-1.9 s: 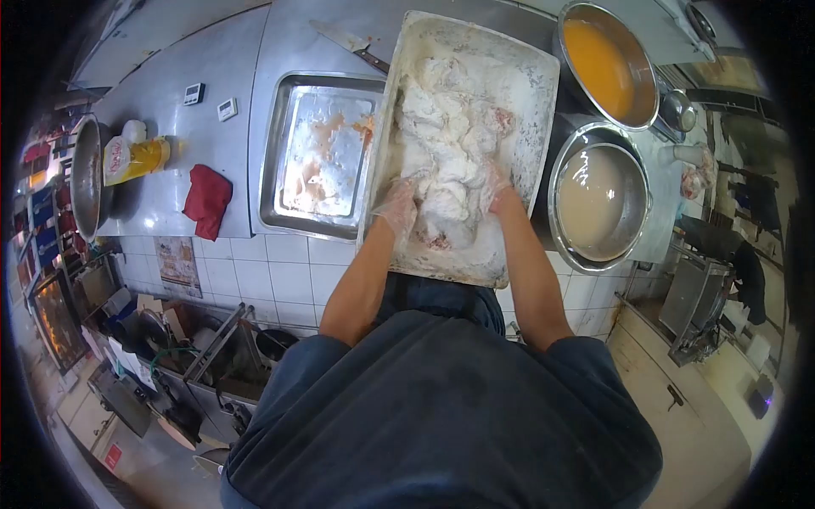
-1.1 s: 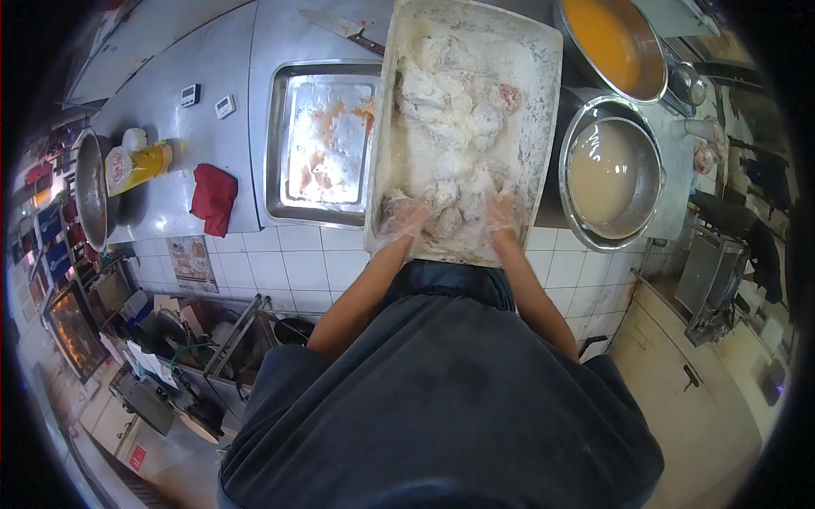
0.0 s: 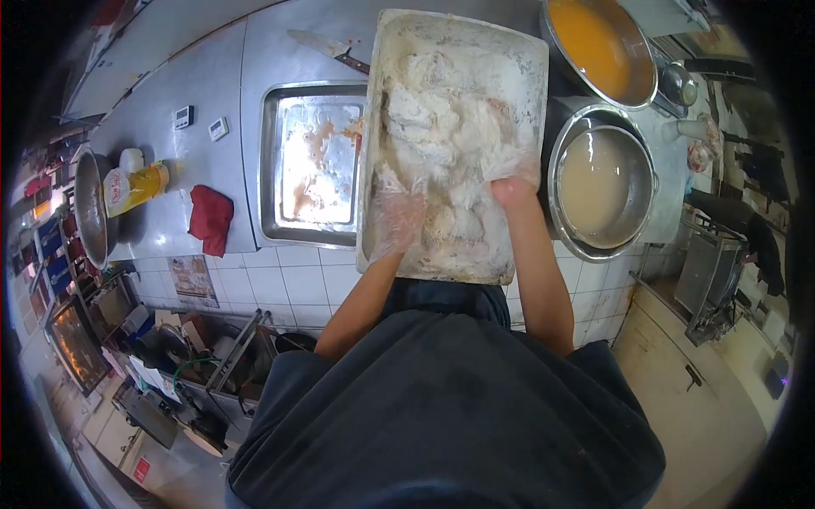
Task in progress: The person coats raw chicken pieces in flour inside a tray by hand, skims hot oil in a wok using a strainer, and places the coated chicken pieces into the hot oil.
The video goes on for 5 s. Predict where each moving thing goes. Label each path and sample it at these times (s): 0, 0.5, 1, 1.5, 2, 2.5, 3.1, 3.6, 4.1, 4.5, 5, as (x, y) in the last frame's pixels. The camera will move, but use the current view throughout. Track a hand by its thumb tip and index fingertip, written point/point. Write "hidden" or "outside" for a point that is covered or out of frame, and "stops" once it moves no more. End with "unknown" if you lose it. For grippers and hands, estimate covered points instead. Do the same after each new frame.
pile of floured chicken pieces: (446, 140) (445, 136) (452, 121) (446, 132) (443, 114) (457, 128) (453, 126) (460, 143) (448, 150) (450, 149) (451, 139)
left hand: (413, 196)/(407, 184) (421, 143)/(411, 145) (428, 90)/(437, 90) (424, 138)/(410, 129) (417, 68)/(423, 69) (438, 84)/(424, 75) (419, 78)/(429, 84) (426, 129)/(417, 108) (422, 198)/(413, 191) (420, 159)/(438, 158) (422, 199)/(407, 177)
right hand: (518, 134)/(499, 128) (483, 105)/(491, 111) (459, 82)/(442, 86) (461, 62)/(481, 70) (452, 61)/(442, 70) (497, 82)/(503, 74) (479, 77)/(457, 75) (515, 96)/(508, 95) (482, 156)/(473, 155) (474, 157)/(458, 151) (517, 153)/(503, 148)

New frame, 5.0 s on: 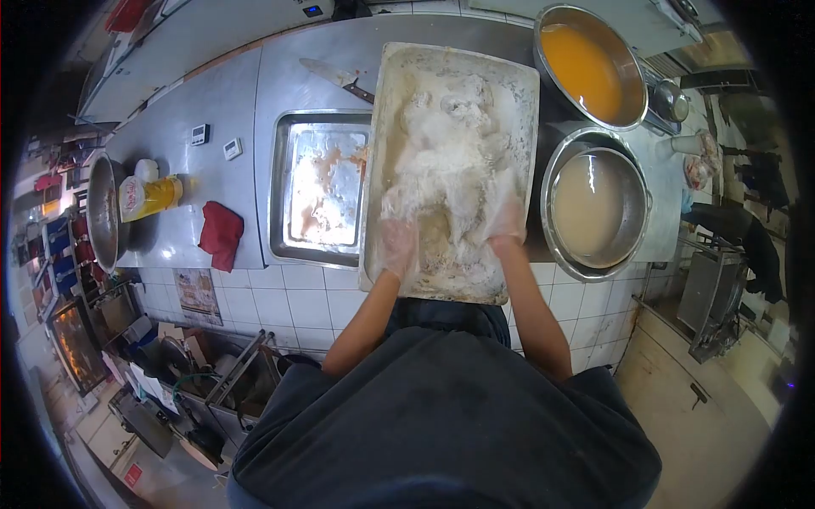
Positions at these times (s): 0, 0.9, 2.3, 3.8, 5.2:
pile of floured chicken pieces: (448, 165) (446, 179) (449, 168) (441, 171) (445, 149)
left hand: (422, 223)/(408, 201) (413, 221)/(427, 220) (431, 222)/(428, 220) (414, 222)/(408, 210) (460, 181)/(448, 156)
right hand: (509, 177)/(497, 172) (463, 225)/(448, 225) (472, 196)/(466, 191) (479, 173)/(484, 183) (464, 109)/(452, 103)

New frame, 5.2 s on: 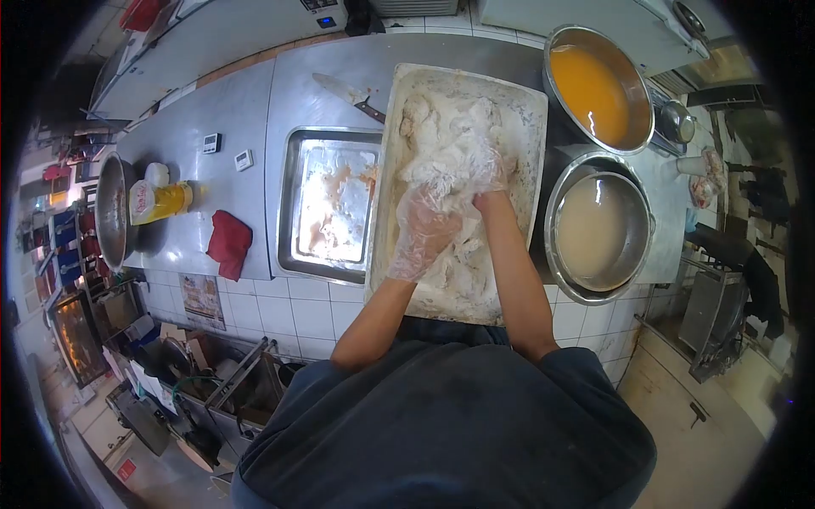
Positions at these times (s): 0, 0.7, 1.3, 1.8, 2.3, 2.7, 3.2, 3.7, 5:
left hand: (466, 208)/(455, 184) (457, 212)/(447, 194) (429, 157)/(426, 148) (432, 154)/(435, 152) (414, 141)/(413, 141) (415, 128)/(422, 133) (437, 137)/(432, 124) (435, 124)/(434, 122) (432, 184)/(445, 179)
right hand: (472, 135)/(461, 128) (486, 125)/(496, 120) (458, 122)/(465, 126) (465, 130)/(475, 127) (422, 128)/(428, 103) (440, 132)/(443, 128) (483, 119)/(491, 114) (460, 105)/(455, 108) (474, 165)/(456, 164)

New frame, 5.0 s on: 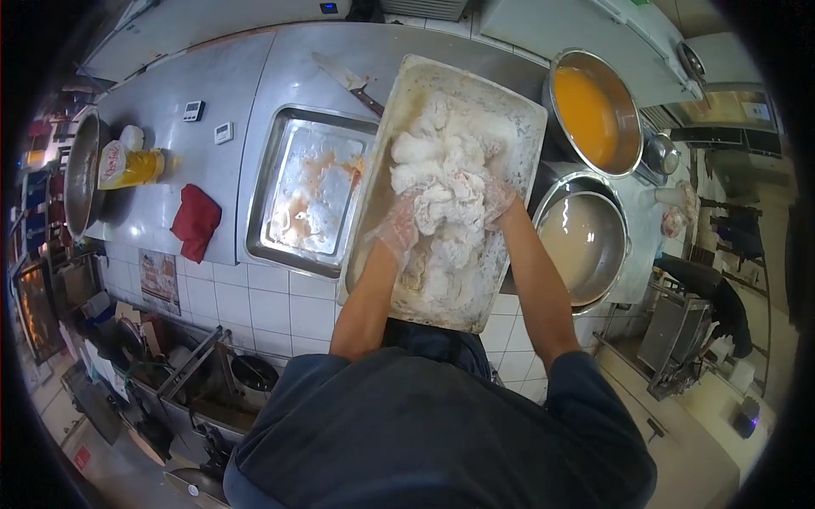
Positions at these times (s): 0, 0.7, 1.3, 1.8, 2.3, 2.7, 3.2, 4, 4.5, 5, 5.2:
pile of floured chicken pieces: (448, 191) (440, 183) (443, 194) (445, 188) (437, 182) (435, 188) (441, 189) (440, 174) (443, 186) (441, 190) (438, 212)
left hand: (423, 181)/(436, 178) (415, 237)/(388, 225) (424, 245)/(428, 234) (416, 235)/(414, 231) (413, 261)/(391, 247) (400, 277)/(409, 266) (394, 254)/(397, 232) (444, 224)/(437, 203) (452, 250)/(441, 241) (433, 262)/(427, 259) (434, 280)/(428, 280)
right hand: (469, 168)/(449, 164) (476, 196)/(499, 192) (465, 216)/(447, 215) (478, 232)/(468, 225) (443, 257)/(457, 264) (452, 257)/(440, 258) (460, 246)/(454, 228) (465, 203)/(455, 190) (462, 227)/(454, 213) (460, 228)/(455, 218) (468, 250)/(460, 237)

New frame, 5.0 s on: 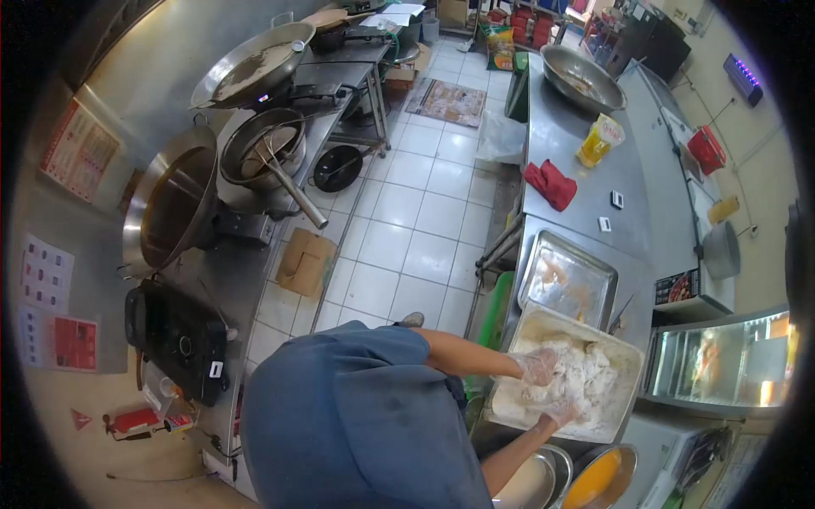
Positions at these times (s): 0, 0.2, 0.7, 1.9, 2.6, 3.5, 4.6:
white rectangular flour tray: (565, 375) (565, 375) (565, 375) (565, 375) (557, 376) (560, 350) (423, 75)
pile of floured chicken pieces: (576, 378) (573, 376) (566, 374) (572, 376) (571, 375) (566, 358) (432, 79)
left hand: (548, 375)/(549, 370) (550, 375)/(547, 371) (539, 390)/(537, 385) (544, 400)/(547, 391) (523, 350)/(507, 337) (527, 309)/(514, 306) (378, 54)/(375, 58)
right hand: (567, 392)/(570, 388) (572, 396)/(575, 390) (575, 390)/(579, 388) (574, 404)/(575, 403) (629, 396)/(635, 393) (631, 390)/(629, 395) (511, 94)/(520, 102)

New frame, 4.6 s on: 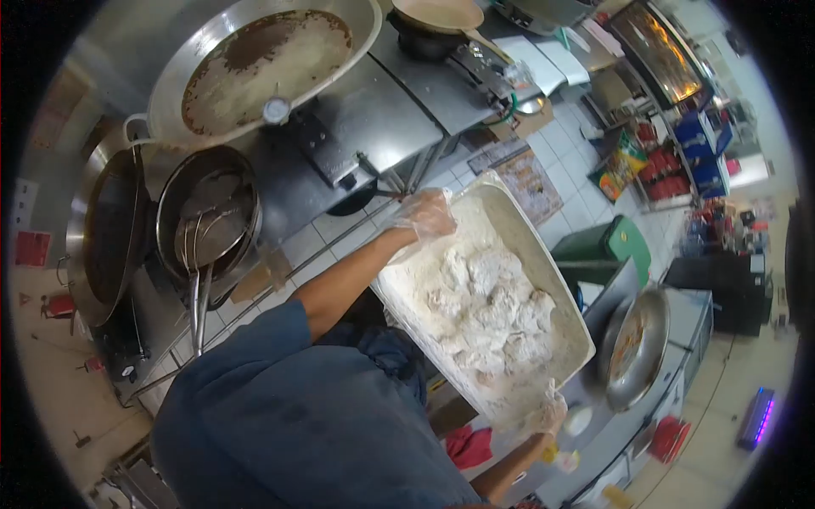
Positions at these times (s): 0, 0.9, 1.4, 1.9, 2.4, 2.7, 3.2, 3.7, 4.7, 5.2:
white rectangular flour tray: (484, 299) (438, 121) (429, 124) stops
pile of floured chicken pieces: (490, 309) (451, 136) (435, 137) (431, 131) stops
left hand: (446, 223)/(438, 212) (431, 69)/(412, 58) (440, 171)/(423, 159) (384, 194)/(377, 195) (337, 200)/(340, 196) (332, 200)/(332, 196) (353, 202)/(356, 209) (287, 389)/(284, 387) (295, 402)/(297, 404) (352, 399)/(349, 401)
right hand: (547, 389)/(547, 393) (500, 170)/(496, 177) (471, 190)/(472, 187) (498, 195)/(506, 182) (545, 218)/(541, 215) (552, 217)/(548, 216) (546, 196)/(548, 182) (247, 288)/(249, 255) (232, 84)/(222, 73) outside

